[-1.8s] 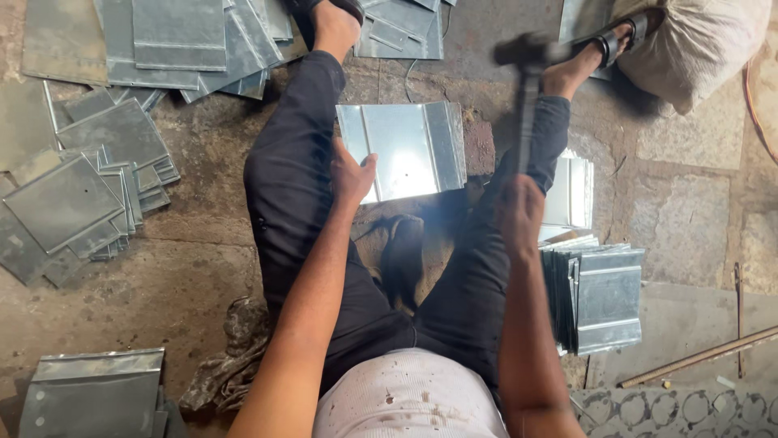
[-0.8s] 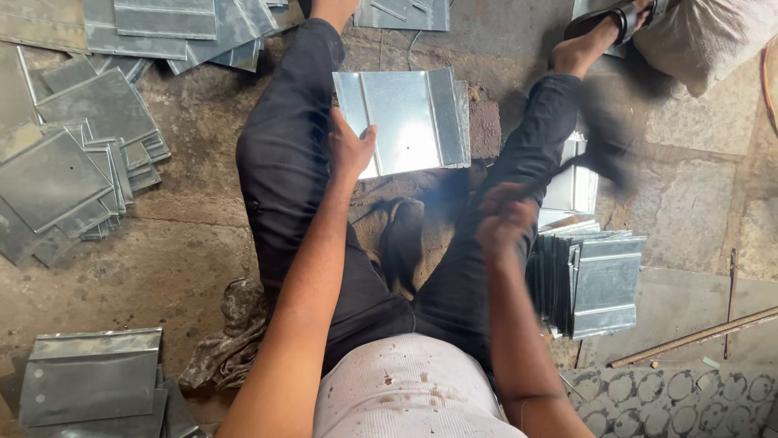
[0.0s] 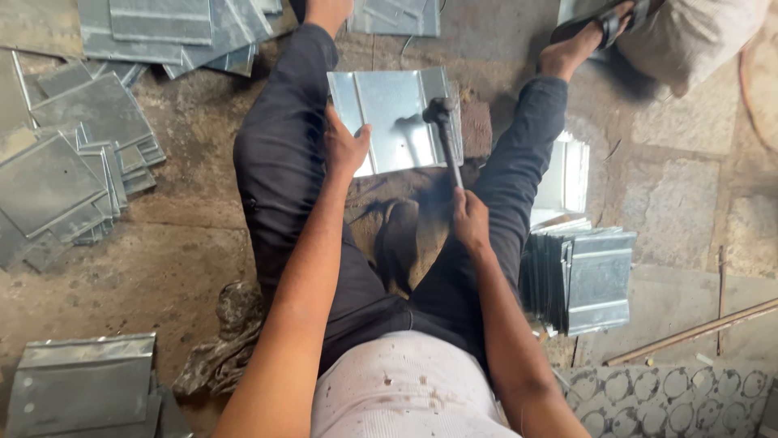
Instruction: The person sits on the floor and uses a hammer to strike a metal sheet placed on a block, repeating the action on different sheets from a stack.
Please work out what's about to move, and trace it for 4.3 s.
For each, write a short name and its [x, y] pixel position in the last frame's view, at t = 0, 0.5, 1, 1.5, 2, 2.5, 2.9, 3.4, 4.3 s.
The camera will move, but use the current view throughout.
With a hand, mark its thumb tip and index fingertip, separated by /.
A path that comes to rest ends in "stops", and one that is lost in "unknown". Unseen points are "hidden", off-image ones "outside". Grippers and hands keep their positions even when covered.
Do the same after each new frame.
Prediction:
claw hammer: [447, 144] [614, 197] [682, 164] [455, 156] [511, 151] [491, 151] [518, 140] [505, 135] [495, 172]
ribbed galvanized metal sheet: [390, 120] [398, 117] [395, 114] [388, 116] [399, 114] [395, 109] [395, 112] [394, 100] [388, 104]
right hand: [471, 188]/[460, 199] [529, 217]/[513, 206] [600, 224]/[576, 207] [465, 197]/[460, 206] [488, 200]/[480, 201] [481, 194]/[480, 198] [507, 201]/[497, 194] [505, 194]/[496, 197] [485, 210]/[480, 208]

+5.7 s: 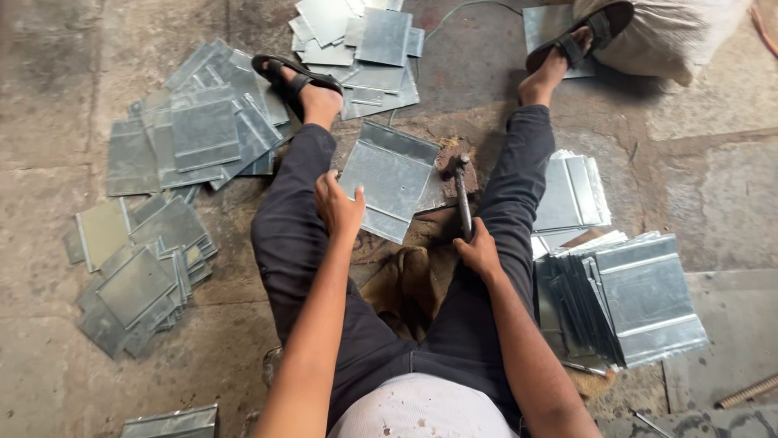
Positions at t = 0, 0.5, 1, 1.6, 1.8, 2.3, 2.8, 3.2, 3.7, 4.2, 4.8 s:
claw hammer: [462, 195] [471, 190] [476, 192] [477, 193] [481, 190] [480, 197] [480, 184] [451, 196] [448, 158] [475, 140] [451, 180]
left hand: [362, 193]/[334, 174] [367, 214]/[342, 207] [343, 204]/[342, 208] [358, 200]/[341, 197] [362, 191]/[335, 174] [360, 172]/[331, 154] [362, 194]/[343, 187] [362, 191]/[344, 183] [360, 193]/[339, 188] [359, 192]/[336, 183] [357, 189]/[339, 181]
right hand: [457, 240]/[468, 230] [455, 234]/[467, 226] [459, 225]/[469, 221] [462, 226]/[470, 222] [463, 225]/[471, 223] [461, 230]/[470, 228] [476, 214]/[474, 223] [456, 229]/[458, 229] [460, 189]/[456, 196] [469, 182]/[465, 196] [460, 204]/[463, 216]

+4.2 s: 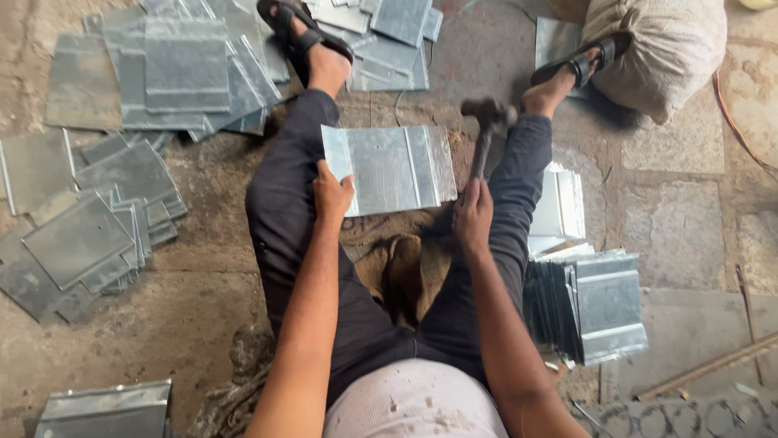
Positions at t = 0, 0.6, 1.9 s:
claw hammer: [483, 146] [452, 182] [455, 216]
right hand: [471, 187]/[463, 200] [459, 207]/[458, 219] [463, 236]/[458, 249]

